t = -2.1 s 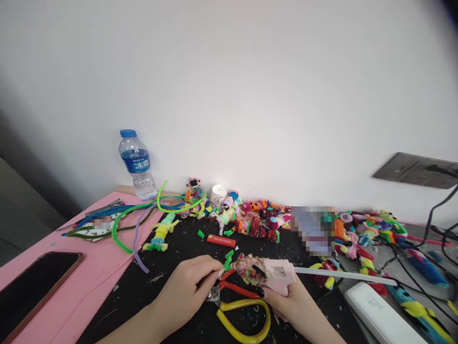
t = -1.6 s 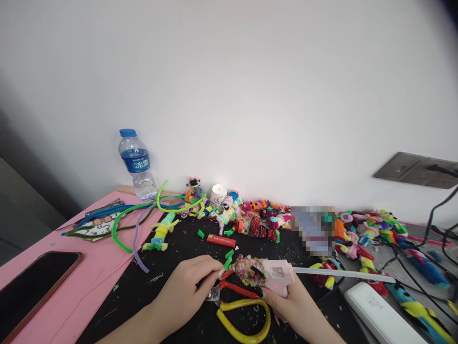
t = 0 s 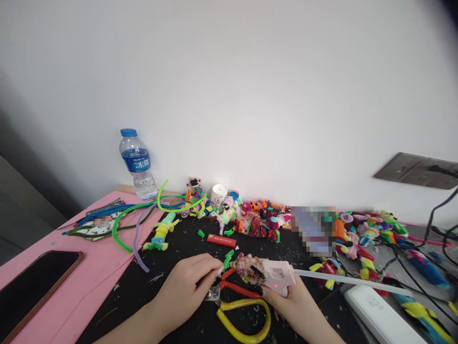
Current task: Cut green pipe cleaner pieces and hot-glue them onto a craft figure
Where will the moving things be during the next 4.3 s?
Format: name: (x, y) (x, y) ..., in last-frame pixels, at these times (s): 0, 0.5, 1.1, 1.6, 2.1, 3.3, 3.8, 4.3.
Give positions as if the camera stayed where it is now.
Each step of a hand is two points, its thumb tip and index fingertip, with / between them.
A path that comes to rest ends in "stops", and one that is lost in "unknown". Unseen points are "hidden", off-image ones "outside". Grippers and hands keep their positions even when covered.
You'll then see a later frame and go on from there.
pink hot glue gun: (272, 273) (273, 272) (273, 275) (272, 278) (272, 273) (272, 274) (272, 273) (279, 264)
right hand: (259, 285)/(253, 266) (261, 283)/(255, 266) (261, 286)/(255, 270) (259, 289)/(251, 277) (261, 285)/(255, 275) (262, 285)/(254, 277) (264, 282)/(257, 278) (267, 270)/(264, 267)

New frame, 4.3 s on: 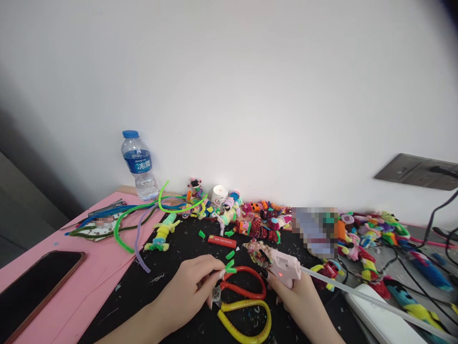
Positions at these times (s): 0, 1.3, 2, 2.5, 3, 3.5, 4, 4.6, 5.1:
pink hot glue gun: (281, 265) (268, 275) (269, 272) (288, 276) stops
short green pipe cleaner piece: (230, 269) (216, 249) (225, 261) (227, 270) (231, 275) stops
left hand: (221, 270)/(226, 282) (213, 256)/(215, 263) (222, 265)/(220, 276) (225, 270)/(225, 281) (229, 275)/(227, 286) (228, 277)/(228, 288) (228, 277)/(227, 288) (227, 279)/(227, 289) (225, 284)/(232, 276)
right hand: (269, 270)/(265, 268) (283, 285)/(267, 267) (284, 273)/(274, 250) (236, 275)/(227, 258) (245, 279)/(235, 267) (246, 278)/(233, 264) (246, 278)/(235, 271) (246, 278)/(236, 277) (246, 276)/(236, 276)

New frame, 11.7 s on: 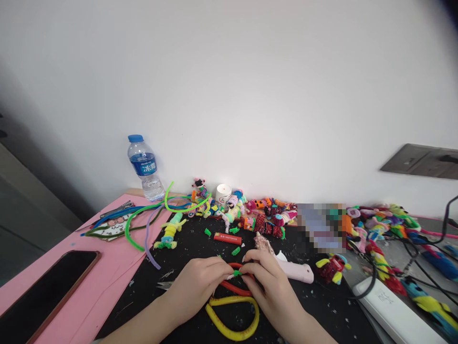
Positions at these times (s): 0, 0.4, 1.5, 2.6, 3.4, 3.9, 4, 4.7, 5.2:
short green pipe cleaner piece: (236, 273) (237, 273) (236, 272) (236, 266) (215, 250) stops
short green pipe cleaner piece: hidden hidden hidden hidden (220, 260) (220, 262) (221, 263) (235, 270) (237, 274)
left hand: (228, 272)/(236, 278) (228, 273)/(236, 278) (228, 272)/(236, 277) (224, 264)/(234, 269) (207, 247)/(218, 239) (214, 260)/(228, 260) (216, 261)/(227, 262) (227, 271)/(236, 273) (228, 272)/(237, 273)
right hand: (249, 274)/(240, 275) (248, 274)/(240, 272) (248, 273)/(239, 272) (250, 269)/(242, 263) (256, 266)/(245, 261) (257, 267)/(247, 261) (257, 267)/(247, 261) (249, 275)/(239, 269) (248, 278)/(239, 277)

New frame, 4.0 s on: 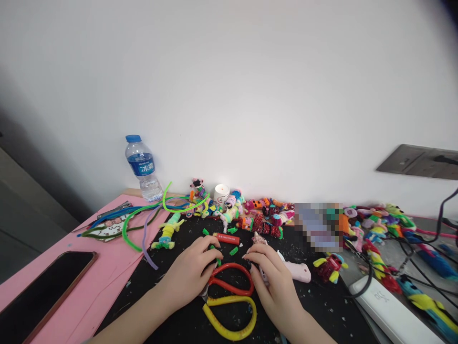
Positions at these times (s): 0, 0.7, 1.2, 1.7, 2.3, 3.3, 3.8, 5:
short green pipe cleaner piece: (218, 263) (233, 270) (234, 273) (233, 275) (235, 272) (233, 282) (233, 278) (235, 285)
left hand: (213, 261)/(225, 262) (225, 270)/(234, 272) (226, 271)/(234, 273) (228, 274)/(235, 261) (230, 272)/(236, 272) (229, 278)/(234, 292) (230, 271)/(231, 288) (233, 277)/(230, 293)
right hand: (255, 266)/(244, 260) (246, 275)/(236, 268) (245, 278)/(237, 276) (245, 277)/(236, 281) (249, 278)/(241, 280) (249, 281)/(236, 281) (249, 281)/(239, 280) (246, 282)/(238, 283)

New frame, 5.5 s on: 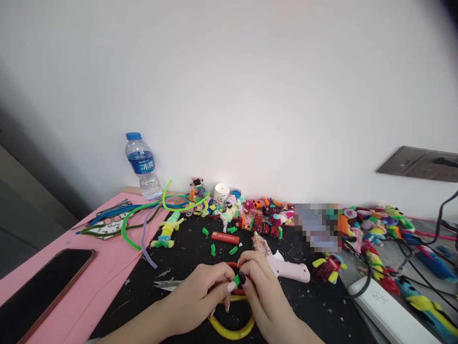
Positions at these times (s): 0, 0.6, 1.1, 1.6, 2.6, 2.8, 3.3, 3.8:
left hand: (234, 283)/(235, 294) (235, 282)/(231, 295) (236, 287)/(233, 291) (230, 272)/(227, 294) (227, 282)/(232, 288) (227, 285)/(230, 291) (226, 280)/(231, 287) (227, 279)/(233, 286)
right hand: (248, 278)/(240, 284) (247, 280)/(237, 282) (248, 279)/(242, 286) (248, 278)/(238, 276) (247, 288)/(237, 286) stops

